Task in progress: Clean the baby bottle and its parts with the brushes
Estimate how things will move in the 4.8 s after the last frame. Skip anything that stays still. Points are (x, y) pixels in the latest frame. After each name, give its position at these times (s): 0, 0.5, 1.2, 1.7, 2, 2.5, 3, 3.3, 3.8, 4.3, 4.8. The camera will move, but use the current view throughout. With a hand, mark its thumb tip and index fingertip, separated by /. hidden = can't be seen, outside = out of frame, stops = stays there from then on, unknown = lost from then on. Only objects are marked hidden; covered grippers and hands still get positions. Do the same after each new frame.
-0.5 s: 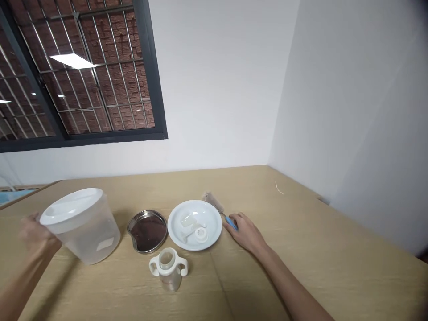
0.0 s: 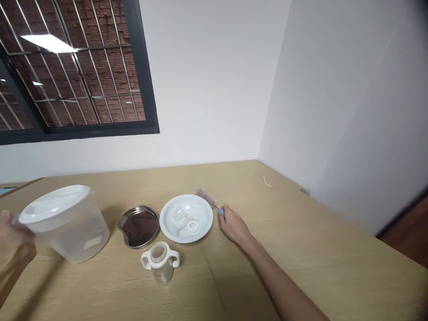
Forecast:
bottle brush with blue handle: (213, 204) (222, 193) (224, 191) (205, 192) (191, 194) (183, 207) (188, 202) (184, 206) (186, 202) (190, 200) (190, 200)
small clear bottle cap: (179, 215) (179, 215) (176, 203) (156, 207) (151, 210) (154, 208) (152, 205) (151, 205) (150, 204) (153, 205) (155, 207)
right hand: (221, 212)/(221, 215) (228, 204)/(228, 205) (229, 202)/(229, 201) (216, 200)/(216, 203) (208, 203)/(207, 205) (202, 219)/(198, 208) (206, 221)/(200, 209) (204, 223)/(197, 212) (204, 220)/(200, 210) (207, 218)/(202, 210) (209, 219)/(203, 210)

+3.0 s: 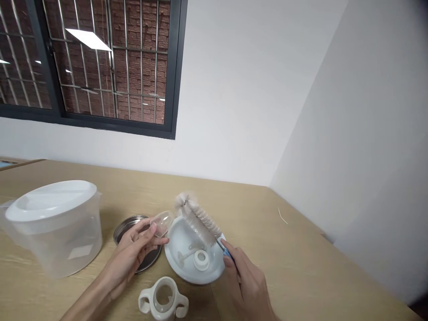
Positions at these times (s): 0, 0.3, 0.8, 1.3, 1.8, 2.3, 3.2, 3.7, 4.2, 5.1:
bottle brush with blue handle: (211, 232) (206, 236) (208, 232) (214, 230) (214, 229) (212, 237) (204, 241) (205, 246) (204, 247) (207, 246)
small clear bottle cap: (162, 223) (161, 222) (159, 220) (163, 222) (164, 225) (165, 225) (165, 234) (165, 229) (164, 230) (161, 231)
left hand: (156, 224)/(161, 221) (154, 221)/(161, 230) (155, 220)/(156, 228) (158, 226)/(159, 226) (158, 228)/(161, 217) (161, 234)/(156, 213) (163, 236)/(166, 224) (164, 240)/(161, 219) (161, 238)/(160, 220) (162, 242)/(160, 217)
right hand: (228, 261)/(222, 243) (225, 263)/(218, 246) (224, 259)/(221, 244) (229, 256)/(222, 243) (231, 258)/(223, 244) (230, 262)/(221, 247) (221, 264)/(212, 252) (226, 265)/(217, 252) stops

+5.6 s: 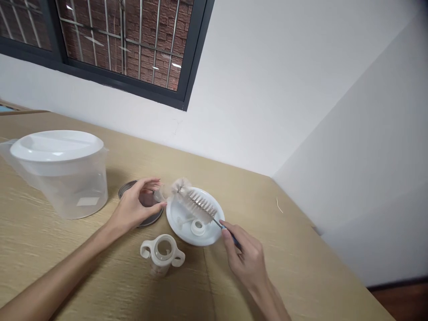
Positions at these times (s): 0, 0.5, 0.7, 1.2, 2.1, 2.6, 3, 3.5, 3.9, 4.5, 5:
bottle brush with blue handle: (209, 214) (215, 209) (210, 212) (209, 212) (209, 213) (213, 214) (216, 208) (217, 205) (213, 208) (216, 206) (212, 210)
left hand: (165, 203)/(160, 181) (165, 203)/(163, 183) (165, 202)/(163, 180) (166, 205)/(165, 186) (167, 206)/(166, 187) (167, 202)/(169, 192) (163, 194)/(170, 199) (164, 193)/(169, 203) (160, 190)/(168, 204) (165, 198)/(165, 190) (169, 206)/(160, 184)

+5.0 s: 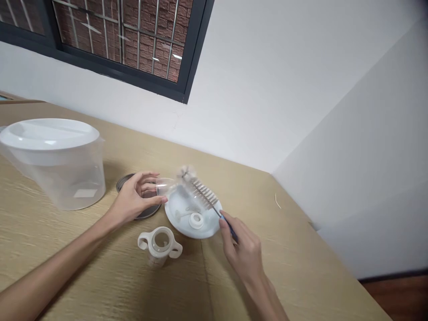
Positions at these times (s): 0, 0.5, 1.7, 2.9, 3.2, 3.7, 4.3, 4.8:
bottle brush with blue handle: (211, 203) (203, 207) (203, 217) (195, 214) (196, 215) (195, 213) stops
small clear bottle cap: (165, 187) (159, 186) (165, 198) (161, 197) (163, 200) (162, 194) stops
left hand: (167, 199)/(158, 177) (164, 196)/(159, 176) (166, 209)/(171, 190) (165, 208)/(167, 185) (166, 213)/(169, 189) (166, 205)/(167, 183) (165, 206)/(167, 184) (165, 211)/(167, 184)
right hand: (223, 225)/(219, 214) (218, 228)/(214, 216) (220, 231)/(217, 231) (213, 228)/(217, 225) (217, 225)/(217, 222) (212, 227)/(216, 219) (213, 227)/(216, 221) (216, 224)/(218, 219)

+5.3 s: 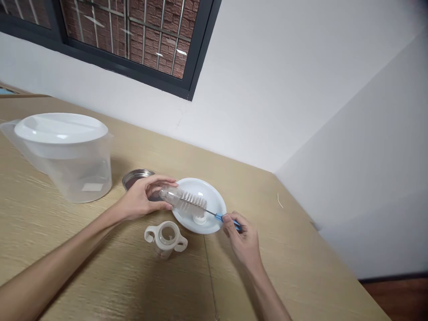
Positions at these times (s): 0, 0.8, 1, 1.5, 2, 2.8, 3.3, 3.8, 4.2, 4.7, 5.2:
bottle brush with blue handle: (201, 208) (197, 203) (197, 204) (197, 199) (197, 201) (196, 199) (198, 200) (199, 200) (199, 197) (198, 203) (196, 198)
small clear bottle cap: (169, 194) (167, 190) (166, 188) (164, 185) (166, 189) (165, 188) (167, 187) (167, 189) (165, 185) (167, 189) (162, 185)
left hand: (172, 207)/(174, 182) (171, 200)/(170, 180) (170, 198)/(169, 178) (168, 194)/(167, 177) (170, 201)/(173, 181) (170, 197)/(171, 179) (169, 197)/(170, 180) (170, 200)/(172, 181) (169, 193)/(169, 178) (170, 199)/(172, 181) (168, 192)/(168, 177)
right hand: (224, 217)/(220, 222) (232, 214)/(230, 224) (228, 213)/(226, 227) (229, 216)/(226, 209) (230, 213)/(225, 224) (231, 214)/(227, 211) (232, 211)/(228, 210) (235, 212)/(231, 218) (234, 215)/(234, 204) (232, 213)/(228, 226) (231, 215)/(230, 214)

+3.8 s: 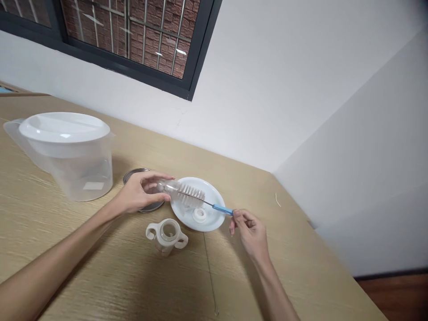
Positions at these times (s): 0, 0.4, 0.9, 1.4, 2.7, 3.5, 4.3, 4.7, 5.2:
right hand: (234, 210)/(230, 216) (233, 213)/(234, 203) (231, 211)/(228, 224) (231, 213)/(230, 212) (231, 214)/(227, 211) (233, 212)/(230, 220) (229, 210)/(226, 209) (228, 212)/(228, 215) (225, 212)/(222, 227)

